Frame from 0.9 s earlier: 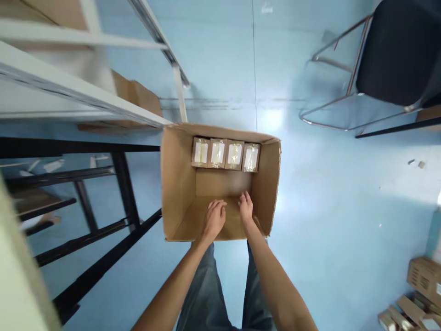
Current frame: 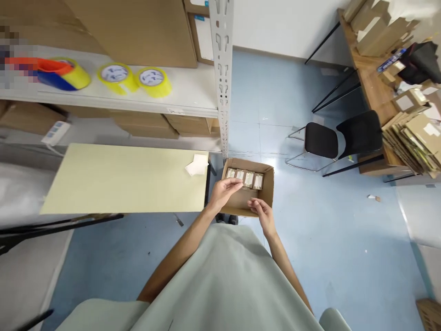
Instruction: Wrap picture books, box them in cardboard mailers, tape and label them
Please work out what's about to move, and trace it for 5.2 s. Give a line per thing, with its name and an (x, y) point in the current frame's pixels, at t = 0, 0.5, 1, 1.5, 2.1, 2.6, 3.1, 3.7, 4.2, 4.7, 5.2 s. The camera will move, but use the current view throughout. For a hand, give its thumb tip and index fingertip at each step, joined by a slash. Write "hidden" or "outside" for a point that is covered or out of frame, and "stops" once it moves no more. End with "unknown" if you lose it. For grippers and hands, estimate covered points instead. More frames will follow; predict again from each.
left hand: (245, 185)/(242, 183) (236, 206)/(236, 211) (186, 236)/(192, 245) (40, 330)/(78, 305) outside outside outside outside outside outside outside
right hand: (255, 200)/(250, 200) (253, 211)/(247, 210) (221, 230)/(220, 226) (90, 295)/(111, 278) outside outside outside outside outside outside outside

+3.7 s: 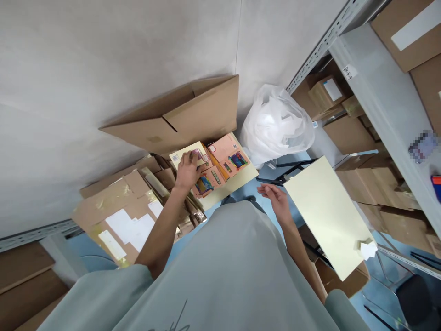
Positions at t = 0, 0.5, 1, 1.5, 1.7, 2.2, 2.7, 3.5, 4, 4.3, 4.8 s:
pink picture book with yellow back: (190, 156) (196, 150) (266, 161) (351, 195) (375, 206) (388, 211) (387, 210) (396, 220) (385, 214) (387, 211) (388, 215)
left hand: (203, 166)/(197, 153) (195, 155)/(193, 154) (258, 148)/(253, 156) (354, 184)/(336, 183) (379, 204)/(362, 193) (392, 213)/(372, 196) (377, 218)/(371, 204) (396, 220)/(372, 213) (384, 214)/(364, 205) (376, 217)/(367, 211) (381, 213)/(367, 210)
right hand: (266, 186)/(261, 186) (258, 180)/(252, 180) (289, 180)/(280, 176) (356, 206)/(340, 204) (379, 216)/(361, 214) (389, 219)/(375, 213) (393, 217)/(371, 212) (408, 227)/(381, 217) (394, 220)/(376, 210) (388, 219)/(368, 206) (395, 221)/(372, 213)

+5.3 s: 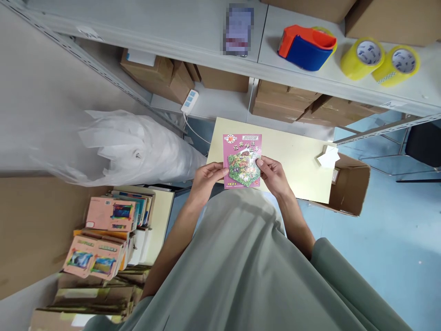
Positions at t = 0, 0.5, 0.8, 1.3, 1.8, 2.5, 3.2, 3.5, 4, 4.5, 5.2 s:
pink picture book with yellow back: (242, 161) (247, 175) (246, 177) (251, 185) (261, 184) (282, 179) (272, 190) (269, 196) (258, 200) (249, 195) (259, 170)
left hand: (230, 169)/(226, 171) (230, 173)/(225, 173) (230, 172)/(225, 171) (246, 181)/(244, 173) (230, 171)/(227, 160) (231, 169)/(232, 170) (226, 172)/(227, 165) (229, 174)/(224, 174) (227, 168)/(222, 179) (223, 173)/(226, 164) (242, 178)/(238, 156)
right hand: (257, 160)/(246, 161) (256, 163)/(246, 165) (253, 162)/(248, 155) (243, 172)/(240, 173) (253, 170)/(245, 169) (255, 168)/(249, 167) (261, 167)/(252, 161) (255, 174)/(255, 174) (253, 170)/(256, 176) (257, 170)/(253, 165) (241, 173)/(238, 156)

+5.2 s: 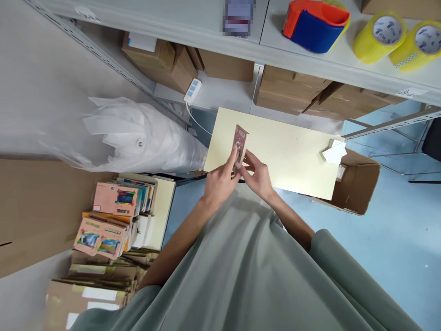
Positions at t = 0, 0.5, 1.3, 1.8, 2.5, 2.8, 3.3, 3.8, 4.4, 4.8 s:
pink picture book with yellow back: (239, 149) (237, 153) (225, 156) stops
white foam wrapping sheet: hidden hidden hidden hidden hidden hidden (94, 131) (81, 124) (170, 123) (230, 135)
left hand: (240, 168)/(236, 146) (222, 159)/(223, 154) (214, 161)/(216, 160) (209, 160)/(211, 161) (111, 140)/(120, 140) unknown
right hand: (236, 162)/(235, 146) (250, 154)/(241, 147) (231, 159)/(230, 155) (229, 159)/(228, 157) (142, 144)/(155, 146) (125, 144)/(138, 146) (78, 135)/(104, 135) (67, 111)/(100, 118) (186, 105)/(202, 118) (266, 137)/(270, 144)

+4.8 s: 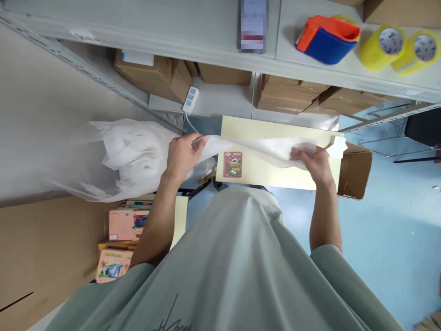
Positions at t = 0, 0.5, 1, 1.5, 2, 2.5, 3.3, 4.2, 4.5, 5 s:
white foam wrapping sheet: (255, 149) (279, 160) (280, 158) (280, 156) (279, 158) (280, 158) (283, 171) (268, 157) (275, 155) (275, 155)
left hand: (206, 139)/(206, 142) (254, 146)/(248, 143) (249, 144)/(246, 138) (269, 169)/(265, 154) (272, 176)/(264, 154) (274, 179)/(270, 155) (257, 164)/(254, 162) unknown
right hand: (293, 149)/(293, 153) (319, 156)/(316, 160) (311, 153)/(312, 156) (297, 166)/(292, 159) (288, 168)/(282, 166) (300, 174)/(294, 175) (318, 173)/(317, 174) (308, 148)/(304, 148) (298, 149)/(299, 140) (272, 164)/(274, 149)

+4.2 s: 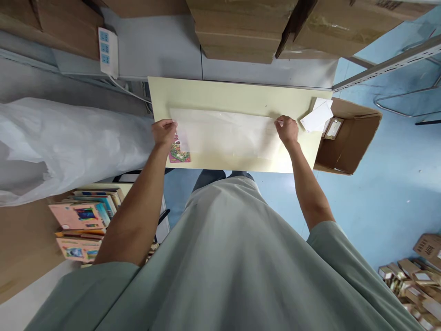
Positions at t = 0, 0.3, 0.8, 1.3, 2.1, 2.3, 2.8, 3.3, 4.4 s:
pink picture book with yellow back: (179, 148) (179, 148) (179, 148) (179, 148) (173, 148) (171, 149) (170, 150) (145, 147) (260, 136)
right hand: (277, 122)/(275, 120) (261, 124)/(265, 110) (229, 146)/(231, 124) (259, 149)/(268, 131) (185, 165)/(188, 151) (180, 168)/(185, 154) (181, 165)/(186, 153) (178, 159)/(184, 154) (264, 142)/(263, 146)

